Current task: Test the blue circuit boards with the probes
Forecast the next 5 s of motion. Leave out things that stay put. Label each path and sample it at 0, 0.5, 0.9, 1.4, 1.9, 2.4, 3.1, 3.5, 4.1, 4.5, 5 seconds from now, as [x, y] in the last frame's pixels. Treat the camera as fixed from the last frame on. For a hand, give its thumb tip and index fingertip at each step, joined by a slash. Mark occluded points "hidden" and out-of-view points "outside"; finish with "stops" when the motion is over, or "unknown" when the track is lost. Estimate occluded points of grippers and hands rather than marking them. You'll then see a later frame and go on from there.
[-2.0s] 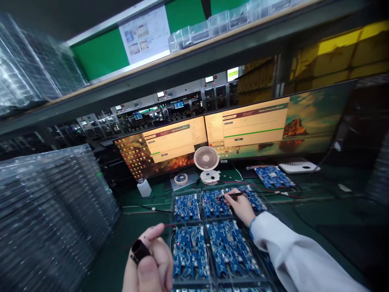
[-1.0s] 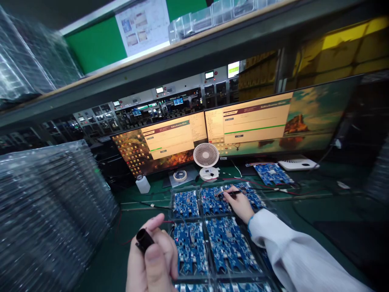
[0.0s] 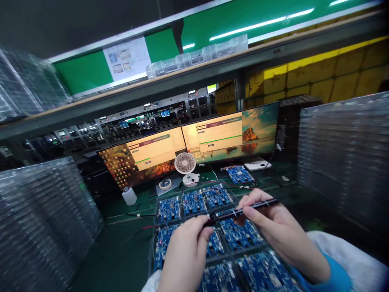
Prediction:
black marker pen: [248, 208] [303, 224] [306, 219] [294, 224] [292, 224] [294, 224] [294, 225] stops
black marker cap: [211, 219] [271, 225] [278, 218] [272, 225] [271, 225] [271, 225] [271, 227] [270, 230] stops
yellow test cable with connector: hidden hidden hidden hidden hidden [201, 192] [213, 207] [215, 214] [214, 217] stops
red and black test lead: hidden hidden hidden hidden hidden hidden [228, 202] [228, 202] [228, 202] [228, 202] [213, 212]
left hand: [207, 227]/[213, 220] [197, 204]/[198, 197] [185, 196]/[187, 192] [190, 192]/[186, 190] [188, 192]/[184, 189] [198, 200]/[195, 200] [203, 219]/[206, 219] [204, 233]/[207, 230] [204, 233]/[207, 230] [205, 236]/[209, 232] [195, 227]/[196, 214]
right hand: [242, 208]/[242, 211] [297, 222]/[292, 223] [297, 214]/[293, 217] [286, 220]/[284, 225] [285, 220]/[283, 224] [285, 221]/[283, 225] [284, 222]/[283, 225] [283, 223]/[283, 226] stops

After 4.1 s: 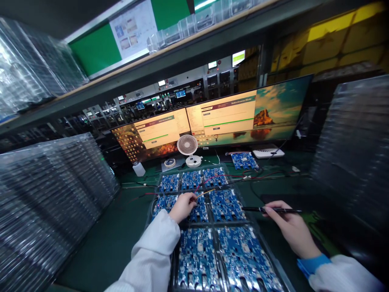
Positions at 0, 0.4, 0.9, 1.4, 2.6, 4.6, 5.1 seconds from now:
black marker pen: [275, 210] [275, 211] [274, 210] [276, 210] [275, 210] [197, 207] [197, 206]
black marker cap: [252, 208] [251, 209] [251, 209] [252, 209] [252, 208] [190, 222] [191, 222]
red and black test lead: [205, 183] [205, 183] [197, 186] [194, 183] [193, 188] [193, 184] [193, 184]
left hand: [195, 204]/[198, 202] [195, 206]/[199, 204] [187, 198]/[190, 188] [179, 193]/[184, 191] [180, 193]/[185, 191] [193, 229]/[196, 224] [193, 228]/[194, 221]
right hand: [265, 207]/[267, 208] [264, 207]/[266, 209] [264, 207]/[266, 208] [264, 207]/[267, 208] [264, 207]/[266, 208] [187, 210]/[187, 213] [187, 212]/[184, 208]

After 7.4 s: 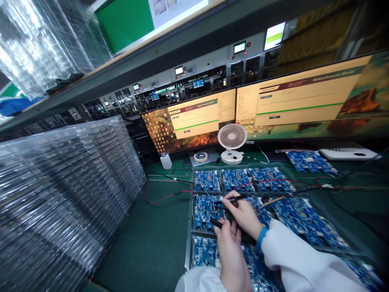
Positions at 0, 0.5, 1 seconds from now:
black marker pen: [230, 200] [259, 203] [291, 210]
black marker cap: [216, 223] [229, 218] [250, 227]
left hand: [225, 221]/[224, 219] [234, 217]/[236, 215] [262, 231]/[256, 227]
right hand: [221, 197]/[224, 202] [250, 198]/[252, 203] [275, 209]/[277, 212]

